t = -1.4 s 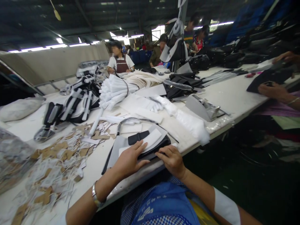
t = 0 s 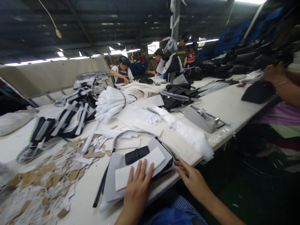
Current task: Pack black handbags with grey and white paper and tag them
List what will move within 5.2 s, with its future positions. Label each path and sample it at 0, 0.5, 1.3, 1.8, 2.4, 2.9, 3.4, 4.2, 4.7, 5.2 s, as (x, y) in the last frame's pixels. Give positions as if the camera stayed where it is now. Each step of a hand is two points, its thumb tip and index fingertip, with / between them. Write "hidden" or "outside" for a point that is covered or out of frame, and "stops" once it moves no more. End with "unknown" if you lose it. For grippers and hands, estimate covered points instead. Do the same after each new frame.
black handbag with grey wrap and white pad: (138, 167) (134, 166) (124, 163) (125, 161) (124, 162) (122, 161) (127, 161) (126, 173) stops
thin white tissue paper strip: hidden hidden hidden (176, 130) (171, 147) (162, 189) (162, 186) (163, 183) (153, 186) (155, 178)
left hand: (142, 179)/(153, 164) (136, 179)/(147, 164) (129, 170)/(133, 155) (128, 170)/(132, 154) (128, 169)/(130, 153) (127, 168)/(126, 152) (131, 170)/(137, 156) (135, 185)/(141, 172) stops
right hand: (177, 167)/(174, 157) (163, 167)/(160, 156) (182, 138)/(178, 136) (181, 134)/(178, 133) (175, 145)/(173, 146) (151, 175)/(147, 160) unknown

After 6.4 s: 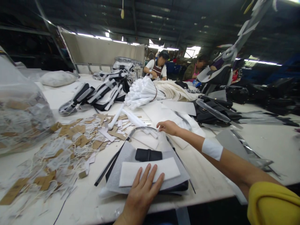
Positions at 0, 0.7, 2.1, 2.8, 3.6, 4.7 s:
thin white tissue paper strip: (174, 178) (175, 178) (164, 138) (164, 141) (173, 169) (175, 177)
left hand: (158, 187)/(164, 175) (158, 186)/(164, 174) (156, 184)/(164, 174) (156, 184)/(163, 174) (154, 184)/(164, 174) (167, 193)/(174, 181)
right hand: (160, 130)/(157, 129) (158, 125)/(155, 124) (160, 128)/(158, 123) (162, 128)/(159, 128) (176, 176)/(172, 178) (181, 196)/(174, 191)

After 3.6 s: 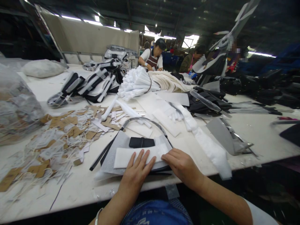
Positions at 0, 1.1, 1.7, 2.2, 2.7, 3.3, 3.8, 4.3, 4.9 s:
thin white tissue paper strip: (163, 153) (165, 159) (165, 165) (170, 187) (170, 193) (163, 161) (162, 157) (163, 154) (164, 153)
left hand: (146, 167)/(155, 158) (157, 174)/(164, 163) (158, 173)/(165, 163) (159, 173)/(164, 162) (159, 174)/(164, 163) (159, 173)/(162, 165) (158, 171)/(161, 165) (159, 173)/(163, 165) (157, 172)/(164, 163)
right hand: (166, 158)/(162, 160) (169, 175)/(163, 171) (179, 201)/(173, 189) (180, 202)/(170, 196) (180, 215)/(170, 209) (168, 163)/(162, 164) (163, 159)/(166, 159) (162, 155)/(162, 150) (230, 133)/(227, 131)

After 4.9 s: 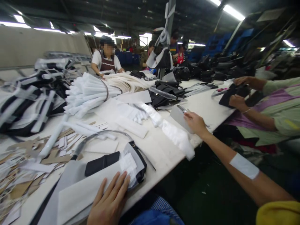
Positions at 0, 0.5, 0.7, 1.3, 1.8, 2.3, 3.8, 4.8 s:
black handbag with grey wrap and white pad: (101, 181) (101, 179) (101, 178) (100, 179) (99, 181) (95, 186) (94, 181) (97, 180)
thin white tissue paper strip: (129, 166) (128, 165) (128, 165) (129, 166) (129, 167) (128, 169) (119, 166) (124, 168)
piece of clear tape: hidden (186, 114) (187, 113) (207, 129) (204, 134) (192, 150) (123, 174) (125, 174)
right hand: (183, 118)/(181, 117) (185, 112)/(189, 114) (188, 110)/(190, 115) (209, 126)/(209, 129) (208, 130)/(207, 132) (201, 153)/(195, 152) (130, 191)/(134, 174) (134, 173)/(134, 174)

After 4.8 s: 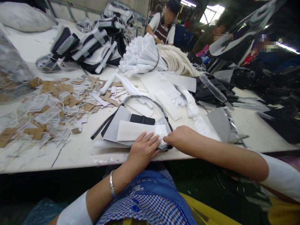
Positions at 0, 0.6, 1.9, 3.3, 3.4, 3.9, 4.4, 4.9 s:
piece of clear tape: (162, 137) (162, 135) (159, 134) (159, 131) hidden hidden hidden hidden
right hand: (171, 141)/(169, 142) (172, 138)/(171, 140) (159, 134)/(156, 126) (158, 134)/(154, 119) (158, 132)/(154, 119) (159, 134)/(154, 115) (159, 133)/(153, 122) (161, 142)/(154, 125)

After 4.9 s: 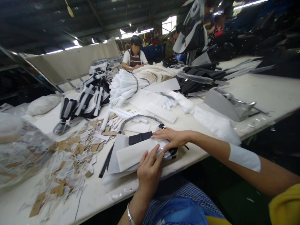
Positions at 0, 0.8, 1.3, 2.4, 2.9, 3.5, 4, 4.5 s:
black handbag with grey wrap and white pad: (140, 151) (147, 143) (146, 143) (143, 145) (139, 142) (138, 143) (139, 143) (137, 140)
thin white tissue paper strip: (161, 144) (164, 132) (163, 134) (157, 127) (151, 123) (155, 124) (155, 124) (149, 120)
thin white tissue paper strip: hidden hidden hidden hidden hidden (198, 111) (189, 138) (180, 165)
left hand: (159, 159)/(165, 151) (133, 153)/(145, 146) (137, 157)/(144, 152) (132, 164)/(137, 153) (136, 162)/(133, 150) (134, 161)/(136, 150) (134, 160)/(136, 150) (131, 159)/(129, 148)
right hand: (163, 152)/(151, 138) (174, 144)/(163, 144) (163, 155)/(152, 147) (155, 165)/(153, 152) (144, 168)/(140, 157) (201, 117)/(197, 118) (190, 130)/(186, 131) (171, 158)/(167, 143)

